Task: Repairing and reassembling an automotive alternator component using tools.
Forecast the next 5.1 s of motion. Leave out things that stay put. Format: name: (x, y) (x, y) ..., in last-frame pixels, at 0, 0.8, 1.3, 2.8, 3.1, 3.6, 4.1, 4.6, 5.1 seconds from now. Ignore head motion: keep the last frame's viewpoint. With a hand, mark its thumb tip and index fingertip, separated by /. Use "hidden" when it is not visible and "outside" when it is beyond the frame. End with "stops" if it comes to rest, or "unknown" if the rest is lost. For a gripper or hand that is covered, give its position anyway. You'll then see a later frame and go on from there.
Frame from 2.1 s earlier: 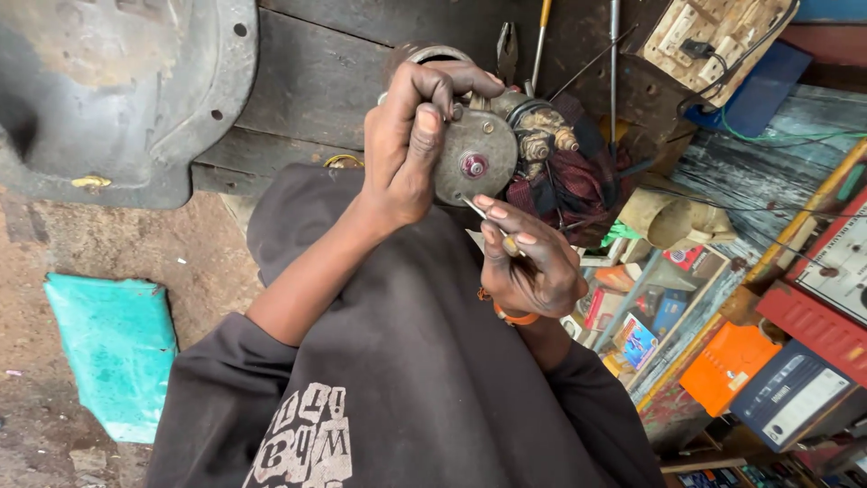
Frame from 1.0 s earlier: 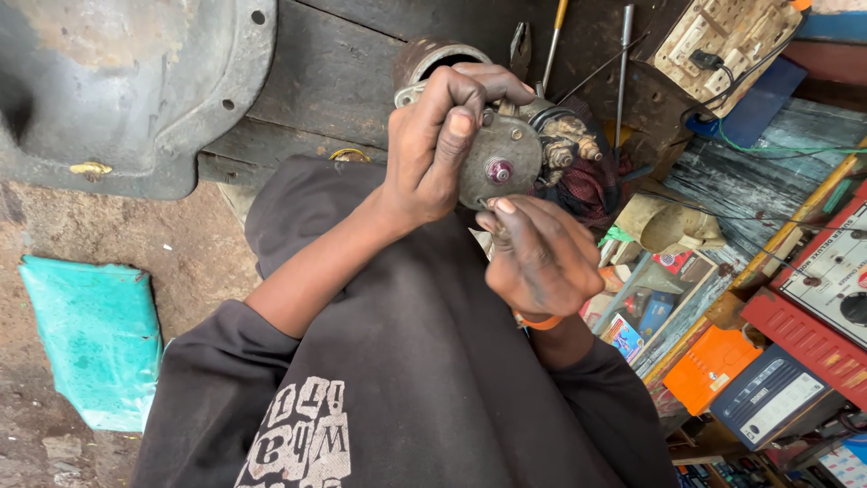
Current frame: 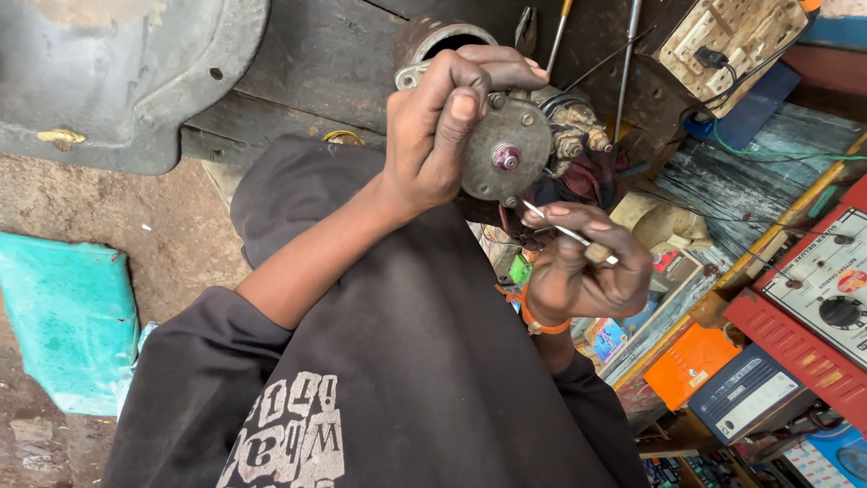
grey metal starter motor: (501, 138) (504, 137) (501, 134) (483, 137) (474, 146) (479, 147) (489, 172) stops
thin metal pick with brass collar: (572, 235) (526, 229) (521, 216) (495, 177) (479, 185) (476, 178) (509, 213) (572, 240) (543, 243)
left hand: (468, 87)/(481, 102) (467, 97)/(482, 107) (472, 92)/(485, 102) (426, 183)/(433, 166) (428, 188)/(437, 172) (424, 180)/(417, 160) (429, 181)/(432, 166) (459, 197)/(467, 188) (456, 217)/(470, 197)
right hand: (576, 239)/(601, 223) (517, 213)/(544, 211) (505, 189)/(531, 191) (496, 158)/(505, 126) (485, 160)/(493, 133) (482, 155)/(489, 133) (487, 186)/(517, 164) (583, 244)/(612, 217) (545, 242)/(570, 213)

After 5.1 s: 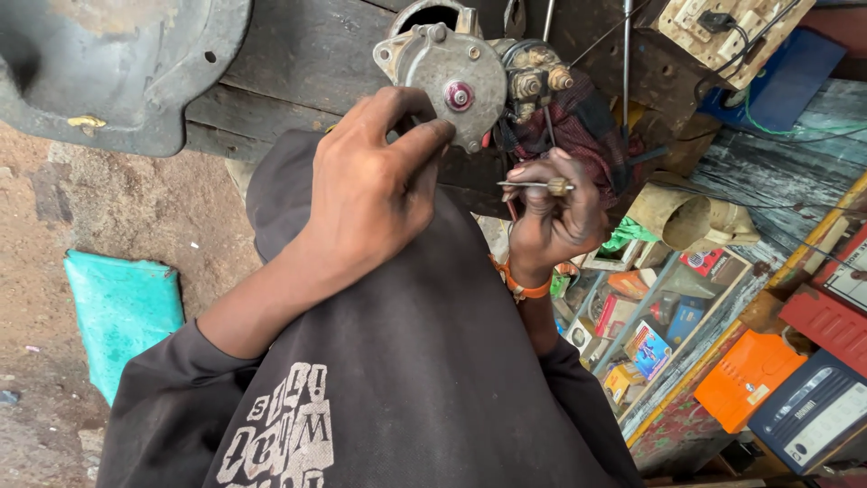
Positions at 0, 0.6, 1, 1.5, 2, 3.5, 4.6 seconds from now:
left hand: (438, 155)/(448, 127) (439, 152)/(435, 132) (433, 150)/(432, 131) (418, 150)/(438, 126) (433, 153)/(428, 133) (412, 162)/(432, 116) (380, 144)/(362, 97)
right hand: (538, 182)/(563, 152) (521, 180)/(544, 154) (515, 185)/(538, 151) (513, 184)/(537, 153) (526, 174)/(543, 153) (449, 149)/(453, 142) (423, 133)/(440, 114)

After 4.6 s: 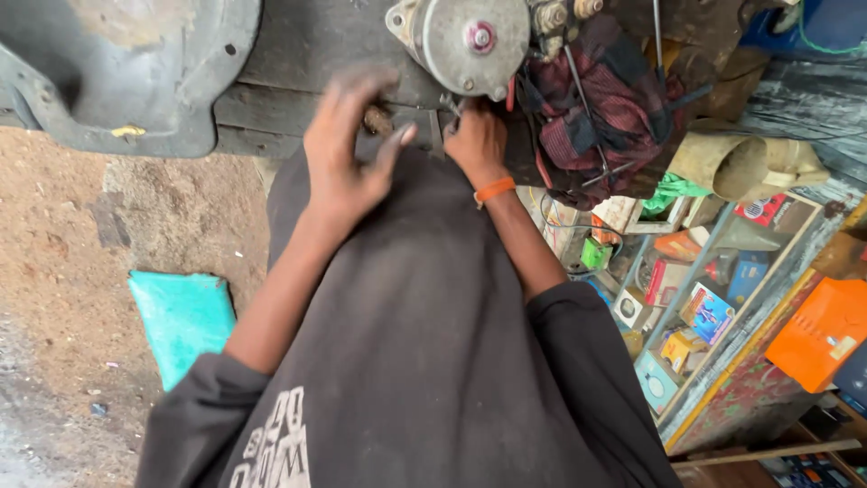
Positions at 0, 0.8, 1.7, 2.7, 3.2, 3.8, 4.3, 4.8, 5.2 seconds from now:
small silver wrench: (450, 104) (450, 104) hidden (480, 150) (494, 168) (468, 129) (468, 119) (471, 116) (471, 109)
small round dish of screws: (377, 122) (377, 122) (404, 109) (320, 20) outside stops
left hand: (414, 126)/(394, 80) (380, 161)/(335, 94) (403, 140)/(398, 63) (333, 45)/outside (386, 86)/outside (432, 126)/(447, 81) (442, 115)/(452, 77) (439, 106)/(444, 69) (433, 100)/(439, 66)
right hand: (450, 118)/(466, 96) (454, 129)/(468, 124) (458, 93)/(476, 62) (483, 144)/(485, 118) (496, 178)/(488, 159) (480, 148)/(466, 120) (481, 119)/(478, 114) (474, 108)/(488, 113) (462, 95)/(485, 97)

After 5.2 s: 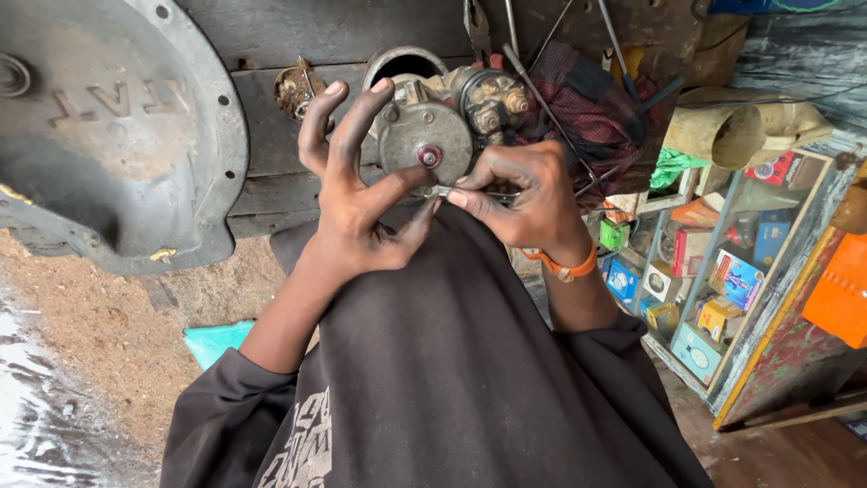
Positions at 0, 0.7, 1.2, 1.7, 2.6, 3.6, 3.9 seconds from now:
small silver wrench: (463, 195) (450, 219) (416, 231) (416, 216) (416, 181) (428, 157) (459, 149)
left hand: (427, 199)/(426, 175) (430, 206)/(441, 180) (408, 209)/(439, 184) (407, 156)/(372, 98) (436, 194)/(400, 179) (445, 187)/(424, 170) (444, 188)/(429, 174)
right hand: (452, 192)/(473, 187) (445, 238)/(436, 210) (383, 277)/(407, 232) (315, 224)/(342, 216) (385, 120)/(390, 117) (379, 104)/(406, 98) (458, 91)/(473, 98)

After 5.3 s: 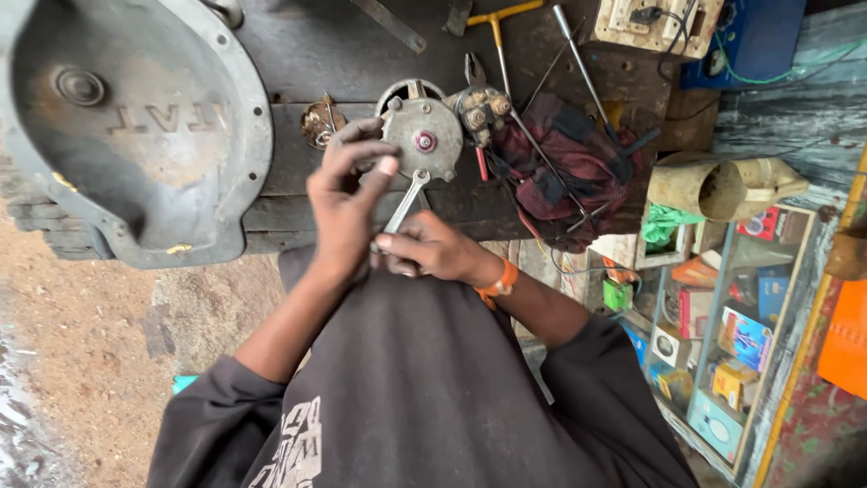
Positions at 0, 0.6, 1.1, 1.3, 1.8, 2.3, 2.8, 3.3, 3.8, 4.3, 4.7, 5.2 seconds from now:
small silver wrench: (402, 210) (367, 307) (482, 278) (477, 278) (476, 273) (482, 281) (482, 287) (466, 296) (464, 285) (456, 267) (439, 246) (436, 242)
left hand: (393, 166)/(390, 150) (359, 191)/(345, 188) (393, 200)/(393, 169) (390, 217)/(403, 172) (394, 207)/(390, 174) (389, 206)/(397, 179) (391, 200)/(403, 162) (398, 169)/(406, 141) (406, 210)/(411, 180) (405, 194)/(399, 170) (406, 216)/(415, 173) (397, 200)/(409, 164)
right hand: (380, 240)/(383, 266) (335, 316)/(306, 295) (448, 276)/(425, 246) (443, 275)/(423, 242) (439, 270)/(423, 238) (449, 277)/(430, 243) (448, 276)/(434, 240) (432, 289)/(416, 259) (431, 276)/(413, 249) (425, 255)/(413, 233) (419, 249)/(416, 235) (411, 241)/(409, 225)

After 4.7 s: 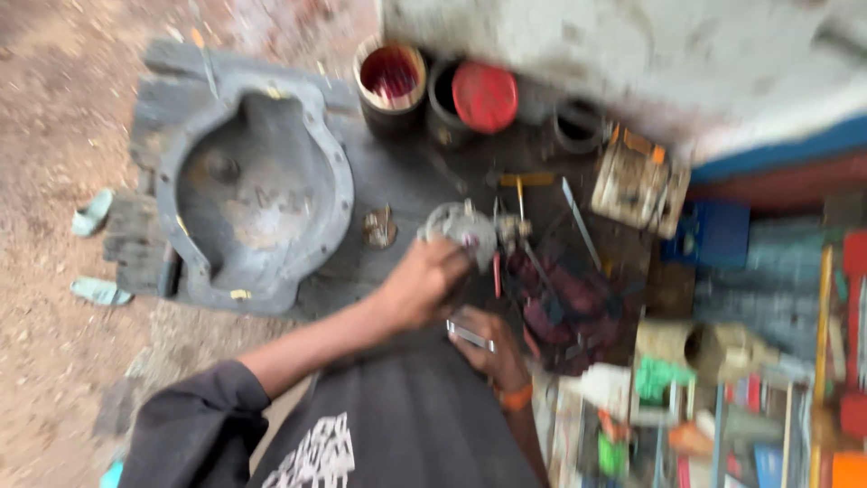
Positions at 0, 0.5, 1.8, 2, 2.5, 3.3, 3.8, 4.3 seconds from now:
small silver wrench: (470, 336) (469, 331) (470, 336) (470, 338) (467, 338) (502, 304) (492, 293) (478, 291)
left hand: (455, 296)/(469, 263) (449, 283)/(466, 256) (457, 274)/(454, 261) (449, 282)/(459, 266) (456, 282)/(466, 265) (457, 265)/(461, 249) (457, 270)/(461, 254) (457, 273)/(461, 253)
right hand: (453, 335)/(451, 324) (449, 325)/(448, 314) (448, 327)/(447, 314) (448, 327)/(450, 318) (447, 328)/(443, 310) (495, 303)/(488, 284) (491, 291)/(490, 282) (480, 291)/(484, 292)

